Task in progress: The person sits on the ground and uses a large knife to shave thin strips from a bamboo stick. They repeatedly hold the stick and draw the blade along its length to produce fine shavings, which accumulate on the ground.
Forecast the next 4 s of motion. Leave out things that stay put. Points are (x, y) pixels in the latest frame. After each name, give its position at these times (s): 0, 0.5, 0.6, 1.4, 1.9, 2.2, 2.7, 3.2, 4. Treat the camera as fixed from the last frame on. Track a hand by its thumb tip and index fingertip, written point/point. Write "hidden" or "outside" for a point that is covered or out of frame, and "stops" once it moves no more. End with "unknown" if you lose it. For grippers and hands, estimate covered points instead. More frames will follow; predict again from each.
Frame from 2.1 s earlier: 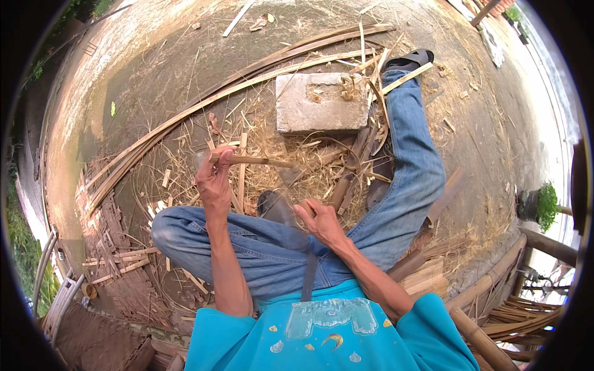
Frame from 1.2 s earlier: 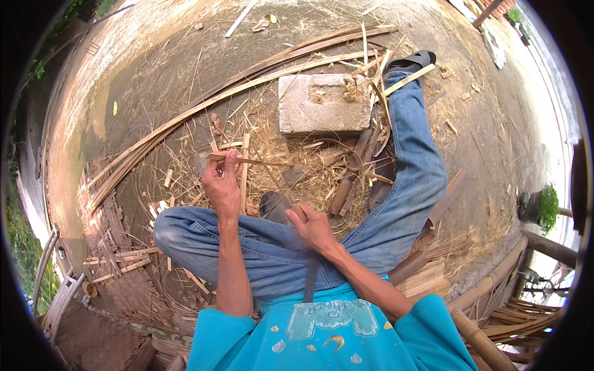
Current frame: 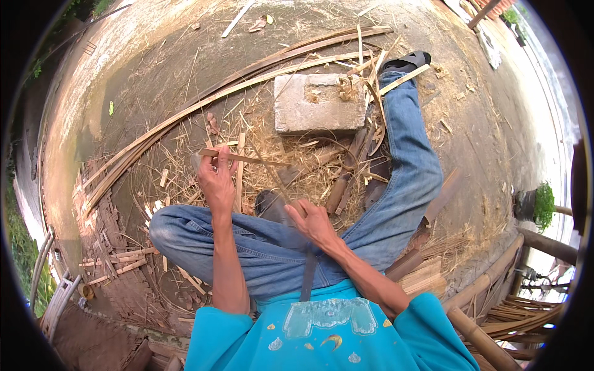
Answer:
thin flat bamboo strip: (245, 159) (245, 159) (245, 160) (299, 149) (284, 137) (261, 150) (259, 153) (256, 152) (249, 154)
large knife with shiny blade and reddish wooden handle: (277, 183) (286, 185) (308, 189) (365, 127) (278, 111) (301, 156) (272, 177) (306, 186) (279, 188)
left hand: (224, 147)/(228, 149) (220, 148)/(224, 148) (217, 148)/(216, 144) (243, 157)/(249, 160) (286, 140)/(283, 128) (236, 140)/(233, 137) (232, 145)/(230, 142) (223, 142)/(225, 139) (225, 142)/(225, 141)
right hand: (291, 205)/(302, 213) (295, 206)/(307, 214) (305, 201)/(314, 211) (333, 142)/(329, 144) (287, 151)/(302, 147) (300, 190)/(310, 198) (285, 203)/(290, 206) (303, 205)/(312, 212) (289, 207)/(296, 215)

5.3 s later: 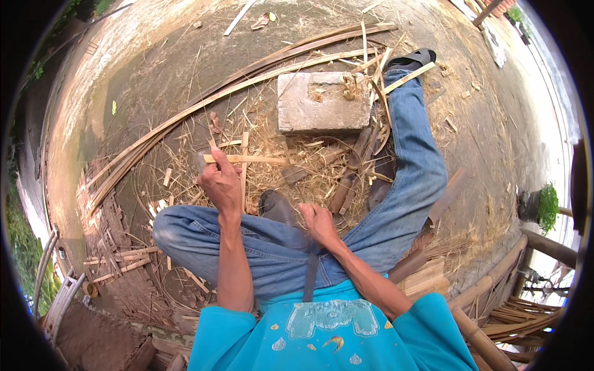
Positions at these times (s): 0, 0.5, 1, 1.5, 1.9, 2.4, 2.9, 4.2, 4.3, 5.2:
large knife with shiny blade and reddish wooden handle: (293, 190) (307, 190) (309, 193) (301, 177) (303, 177) (309, 170) (310, 140) (315, 178) (307, 190) (314, 185)
wide bamboo slat: (216, 162) (216, 162) (216, 162) (216, 162) (224, 175) (216, 133) (268, 134) (305, 140) (301, 152) hidden
left hand: (218, 148)/(234, 169) (201, 146)/(219, 146) (97, 202)/(105, 196) (177, 137)/(174, 140) (226, 173)/(223, 174) (213, 116)/(215, 124) (254, 121)/(262, 123) (287, 180)/(285, 176) (284, 206)/(281, 199) (236, 210)/(238, 201)
right hand: (298, 206)/(305, 217) (308, 205)/(315, 216) (308, 203)/(314, 213) (306, 207)/(313, 206) (309, 209)/(315, 203) (310, 200)/(316, 197) (295, 173)/(306, 174) (299, 188)/(295, 195) (290, 195)/(284, 202) (312, 216)/(319, 216)

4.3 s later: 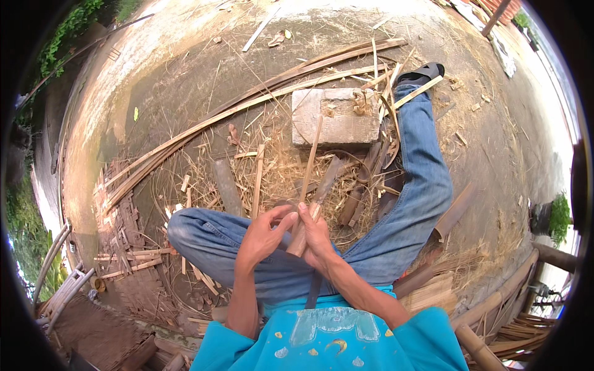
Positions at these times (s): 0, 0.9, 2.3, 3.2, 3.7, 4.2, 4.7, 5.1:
large knife with shiny blade and reddish wooden handle: (317, 199) (323, 196) (342, 127) (321, 103) (303, 157) (383, 165) stops
wide bamboo slat: (311, 162) hidden (297, 156) (246, 148) (245, 147) (271, 157) (271, 154) (276, 153)
large knife with dark blade and brown handle: (360, 185) (360, 185) (360, 185) (360, 185) (360, 185) (360, 185) (358, 185) (330, 222)
left hand: (294, 213)/(292, 207) (249, 214)/(251, 207) (271, 193)/(280, 185) (256, 152)/(254, 143) (248, 147)/(247, 140) (270, 151)/(272, 146) (269, 145)/(264, 133) (282, 150)/(277, 137)
right hand: (300, 204)/(295, 211) (321, 225)/(328, 226) (336, 140)/(329, 146) (326, 148)/(328, 139) (304, 178)/(310, 168) (370, 183)/(383, 176) (337, 208)/(347, 201) (358, 243)/(360, 223)

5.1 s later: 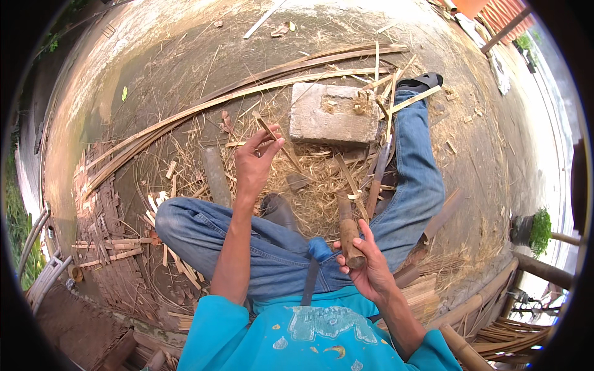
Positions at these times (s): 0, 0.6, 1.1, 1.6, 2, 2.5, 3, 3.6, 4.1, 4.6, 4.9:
wide bamboo slat: (278, 144) (302, 156) (307, 153) (306, 156) (302, 165) (313, 154) (324, 154) (353, 156) (285, 155) (299, 152) (307, 153)
large knife with dark blade and brown handle: (347, 218) (333, 161) (319, 159) (316, 161) (314, 166) (323, 163) (329, 169) (315, 156) (321, 182) (339, 160) (322, 155)
pale split bamboo strip: hidden hidden hidden hidden hidden hidden hidden (368, 145) (357, 152) stops
left hand: (282, 142)/(277, 128) (305, 161)/(305, 150) (310, 165)/(311, 149) (308, 167)/(308, 152) (355, 77)/(343, 61) (354, 88)/(344, 75) (326, 112)/(328, 124) (375, 160)/(360, 153) (292, 133)/(285, 139) (309, 155)/(306, 143) (317, 159)/(315, 146)
right hand: (355, 240)/(354, 221) (331, 188)/(331, 158) (329, 171)/(313, 156) (323, 173)/(316, 154) (324, 175)/(315, 160) (323, 177)/(322, 158) (326, 181)/(332, 173) (328, 183)/(329, 175) (320, 196)/(329, 199) (339, 175)/(330, 173) (333, 166)/(315, 177)

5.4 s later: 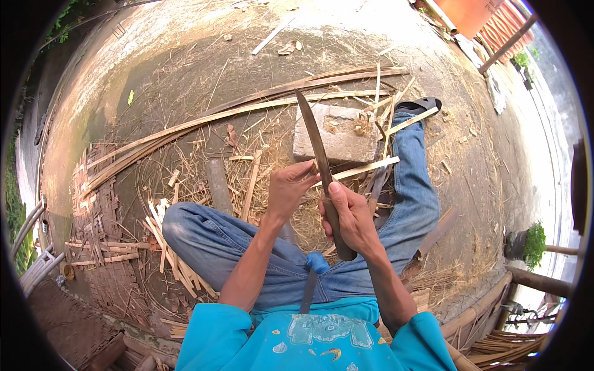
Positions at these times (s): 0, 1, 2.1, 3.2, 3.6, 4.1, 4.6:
wide bamboo slat: (313, 171) (315, 172) (320, 175) (316, 181) (317, 183) (318, 184) (334, 185)
large knife with dark blade and brown handle: (326, 173) (327, 175) (333, 172) (315, 171) (315, 177) (320, 181) (336, 184)
left hand: (320, 177)/(320, 164) (323, 177)/(324, 163) (320, 186)/(313, 170) (277, 175)/(271, 169) (311, 181)/(305, 166) (327, 177)/(317, 162) (350, 186)/(345, 172)
right hand: (333, 185)/(317, 196) (334, 183)/(320, 170) (342, 193)/(337, 172) (327, 188)/(332, 198) (325, 189)/(321, 210) (322, 201)/(331, 200) (345, 208)/(346, 205)

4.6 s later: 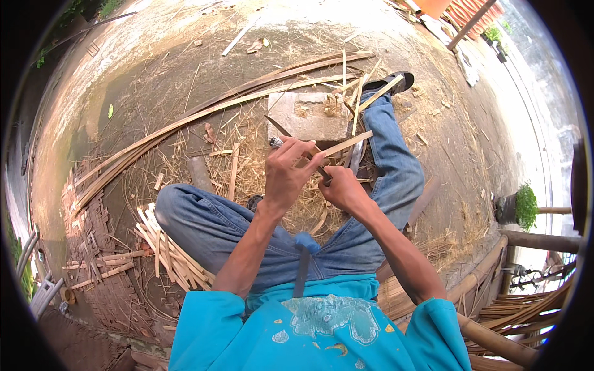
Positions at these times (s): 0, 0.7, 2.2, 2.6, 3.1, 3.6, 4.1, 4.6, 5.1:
wide bamboo slat: (307, 158) (325, 158) (299, 155) (301, 153) (307, 146) (314, 142) (319, 140) (313, 137) (294, 158)
large knife with dark blade and brown handle: (311, 161) (313, 146) (339, 163) (320, 152) (305, 159) (308, 144) (309, 143) (308, 146) (305, 178)
left hand: (322, 157)/(315, 144) (342, 154)/(334, 141) (295, 138)/(287, 152) (295, 132)/(288, 149) (301, 132)/(295, 142) (310, 128)/(299, 132) (327, 144)/(316, 134) (319, 140)/(313, 136) (301, 160)/(297, 154)
right hand: (323, 183)/(324, 181) (329, 184)/(332, 181) (329, 185)/(333, 166) (309, 176)/(325, 147) (303, 173)/(309, 149) (312, 167)/(317, 143) (321, 172)/(326, 170) (321, 170)/(329, 167) (312, 188)/(318, 186)

